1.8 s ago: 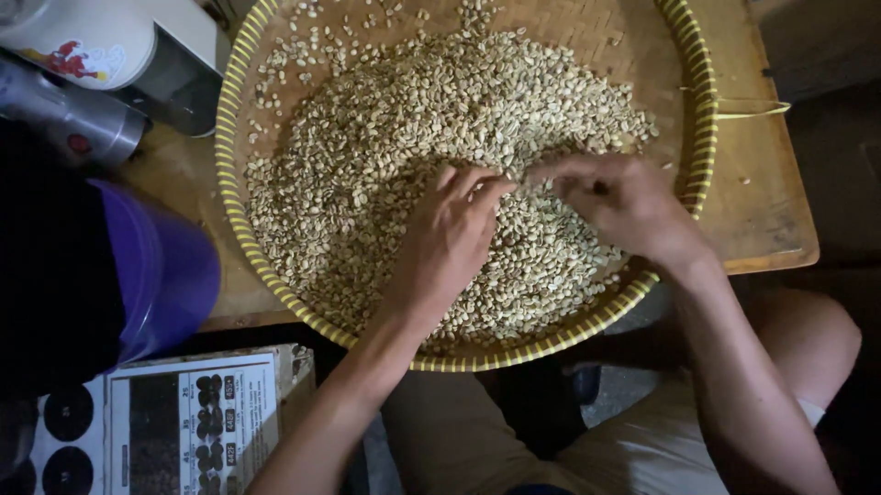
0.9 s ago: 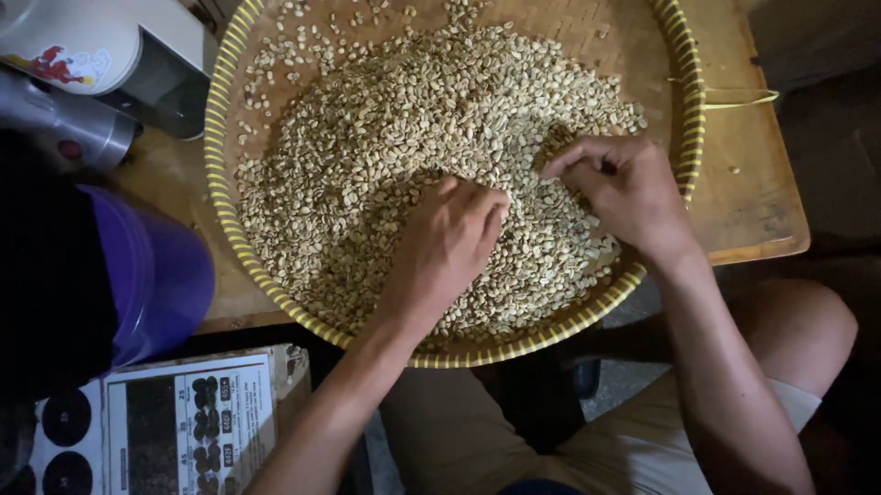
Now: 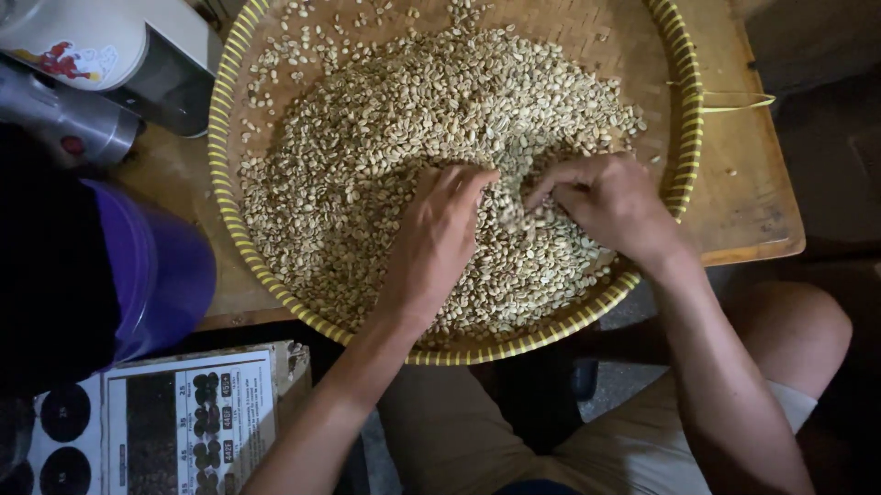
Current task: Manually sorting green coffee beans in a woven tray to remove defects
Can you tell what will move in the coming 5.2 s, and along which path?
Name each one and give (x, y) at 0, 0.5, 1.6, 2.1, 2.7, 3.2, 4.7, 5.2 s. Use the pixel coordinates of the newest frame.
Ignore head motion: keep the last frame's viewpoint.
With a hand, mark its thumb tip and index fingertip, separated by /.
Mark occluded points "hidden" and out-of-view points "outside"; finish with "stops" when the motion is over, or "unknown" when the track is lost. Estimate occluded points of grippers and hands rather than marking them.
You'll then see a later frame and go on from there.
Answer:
left hand: (468, 209)/(495, 174) (477, 212)/(497, 201) (468, 183)/(467, 167) (478, 171)/(476, 146) (483, 160)/(479, 141) (487, 161)/(478, 138) (497, 166)/(504, 142) (507, 170)/(516, 154)
right hand: (555, 193)/(526, 202) (569, 176)/(545, 176) (580, 175)/(560, 177) (533, 120)/(516, 114) (539, 137)/(515, 127) (522, 145)/(517, 152) (579, 95)/(591, 121) (581, 108)/(550, 105)

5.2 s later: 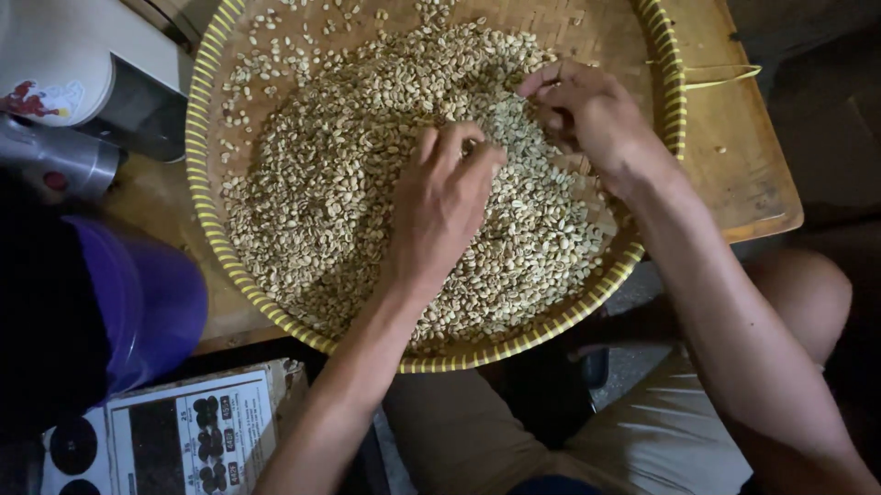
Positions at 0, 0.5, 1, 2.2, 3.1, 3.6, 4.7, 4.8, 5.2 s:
left hand: (487, 166)/(493, 149) (499, 185)/(497, 173) (472, 148)/(474, 142) (469, 160)/(469, 143) (479, 191)/(477, 182) (481, 191)/(478, 187) (487, 181)/(507, 170) (494, 196)/(513, 197) (470, 180)/(504, 159)
right hand: (556, 95)/(524, 95) (549, 90)/(524, 98) (512, 133)/(499, 152) (505, 184)/(520, 178) (536, 168)/(517, 161) (533, 173)/(511, 164) (564, 117)/(555, 144) (608, 84)/(592, 126) (565, 114)/(560, 153)

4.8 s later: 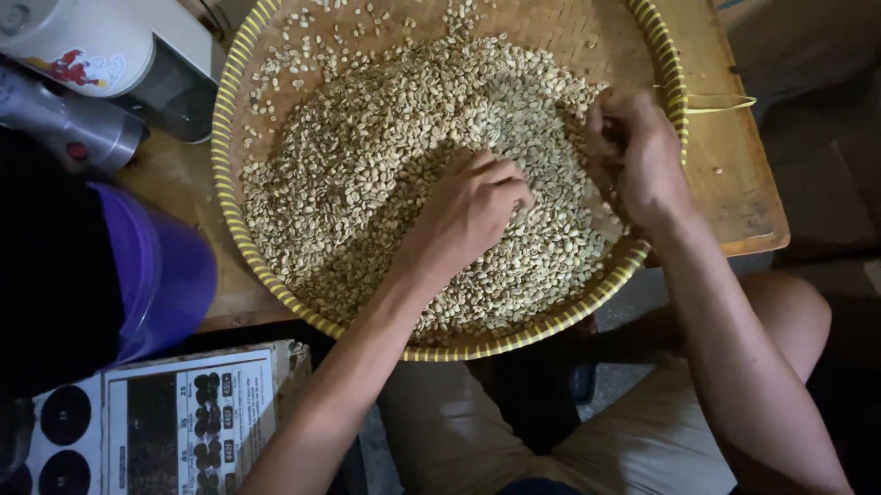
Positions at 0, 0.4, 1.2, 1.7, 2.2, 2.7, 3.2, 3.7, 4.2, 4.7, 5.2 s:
left hand: (508, 198)/(526, 200) (487, 180)/(521, 163) (512, 190)/(527, 177) (495, 184)/(504, 188) (486, 173)/(498, 150) (497, 188)/(512, 178) (490, 196)/(506, 183) (524, 206)/(523, 199) (483, 181)/(511, 159) (495, 200)/(499, 193) (504, 193)/(508, 187)
right hand: (624, 100)/(606, 137) (582, 125)/(574, 161) (604, 122)/(571, 110) (556, 198)/(544, 176) (580, 161)/(576, 138) (560, 197)/(549, 178) (577, 182)/(550, 169) (618, 132)/(605, 115) (564, 188)/(544, 178) (571, 183)/(549, 169) (566, 185)/(540, 167)

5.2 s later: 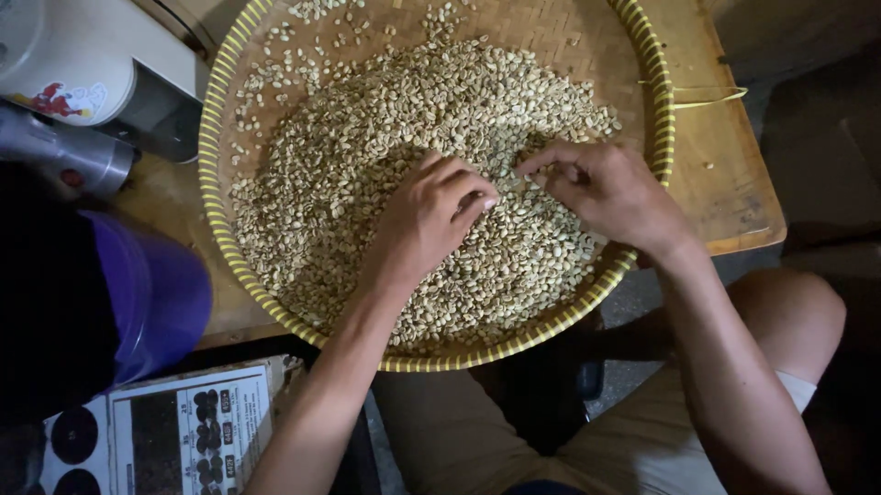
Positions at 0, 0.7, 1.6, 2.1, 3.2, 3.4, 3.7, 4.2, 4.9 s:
left hand: (486, 201)/(489, 194) (508, 210)/(506, 214) (469, 179)/(485, 158) (472, 194)/(498, 164) (465, 182)/(488, 169) (468, 183)/(491, 166) (488, 187)/(505, 169) (491, 193)/(495, 188) (499, 202)/(512, 187)
right hand: (545, 191)/(518, 174) (601, 107)/(601, 156) (585, 122)/(563, 115) (582, 156)/(545, 132) (592, 131)/(556, 101) (573, 160)/(530, 153) (560, 148)/(544, 138) (548, 180)/(569, 164) (563, 152)/(598, 164)

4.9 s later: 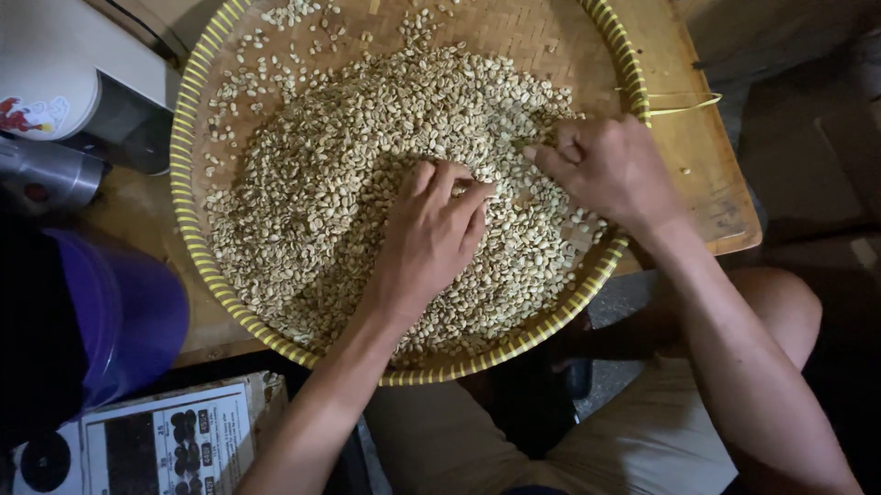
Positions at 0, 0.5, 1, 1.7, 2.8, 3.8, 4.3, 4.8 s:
left hand: (478, 210)/(491, 195) (476, 211)/(485, 195) (456, 190)/(464, 176) (486, 199)/(484, 190) (463, 173)/(462, 168) (487, 159)/(482, 144) (480, 163)/(483, 151) (489, 146)/(492, 138)
right hand: (541, 160)/(576, 171) (519, 190)/(572, 190) (539, 162)/(577, 179) (537, 146)/(571, 175) (529, 130)/(534, 169) (577, 90)/(553, 103) (684, 164)/(675, 153) (691, 105)/(658, 124)

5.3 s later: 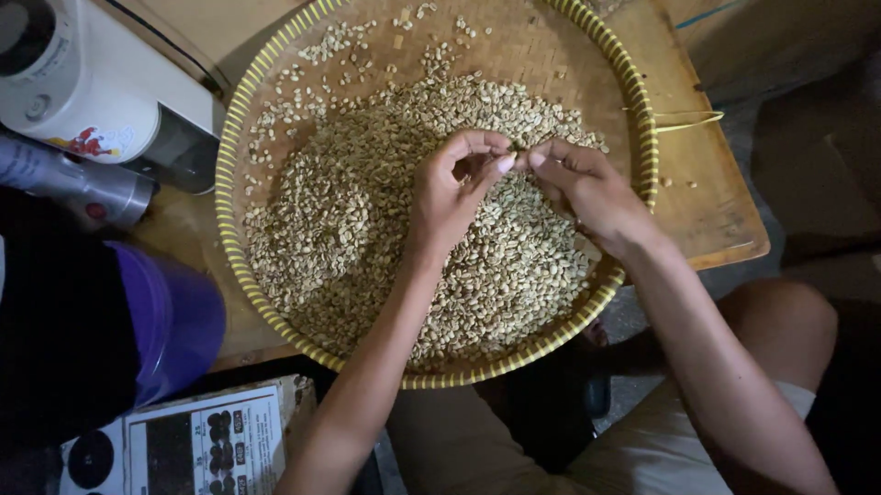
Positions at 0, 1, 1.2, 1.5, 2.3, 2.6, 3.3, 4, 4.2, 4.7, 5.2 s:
left hand: (507, 163)/(503, 145) (509, 201)/(526, 208) (497, 178)/(512, 174) (494, 189)/(510, 161) (529, 199)/(529, 192) (530, 193)/(526, 189) (496, 169)/(499, 160) (506, 192)/(515, 184) (528, 206)/(530, 196) (516, 217)/(529, 196) (498, 213)/(473, 196)
right hand: (536, 153)/(524, 171) (606, 124)/(580, 107) (653, 99)/(632, 92) (664, 101)/(648, 91) (627, 111)/(606, 95) (618, 115)/(590, 104) (574, 156)/(554, 147) (675, 121)/(661, 101) (692, 123)/(677, 109) (654, 132)/(639, 121) (584, 162)/(571, 151)

